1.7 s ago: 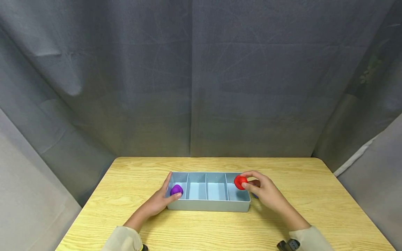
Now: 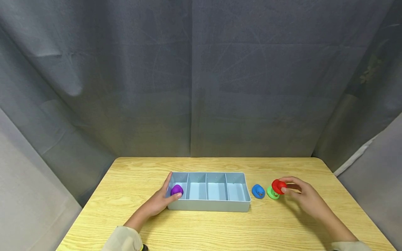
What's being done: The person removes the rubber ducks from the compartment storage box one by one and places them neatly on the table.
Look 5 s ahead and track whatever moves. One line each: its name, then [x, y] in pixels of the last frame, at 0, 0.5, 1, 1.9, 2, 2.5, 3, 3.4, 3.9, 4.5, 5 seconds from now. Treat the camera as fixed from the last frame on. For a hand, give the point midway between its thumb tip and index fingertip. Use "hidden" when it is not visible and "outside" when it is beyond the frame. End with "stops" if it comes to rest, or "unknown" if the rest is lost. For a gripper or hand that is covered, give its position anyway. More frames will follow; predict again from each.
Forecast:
red rubber duck: [279, 186] [286, 188] [288, 191] stops
right hand: [283, 182] [289, 184] [291, 186] [291, 188] [291, 188] [292, 185] [289, 181] [282, 177] [270, 177] [252, 180] [237, 181]

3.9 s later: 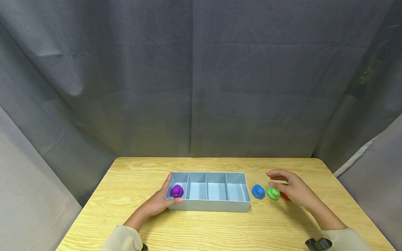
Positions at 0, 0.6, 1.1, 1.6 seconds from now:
right hand: [271, 177] [252, 180] [237, 181] [226, 182]

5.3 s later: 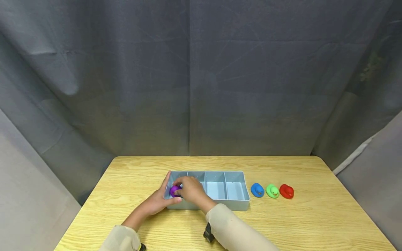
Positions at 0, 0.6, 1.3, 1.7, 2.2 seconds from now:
purple rubber duck: [176, 191] [176, 189] [177, 186] [178, 183] [180, 179]
right hand: [181, 188] [181, 184] [182, 181] [185, 178] [187, 175]

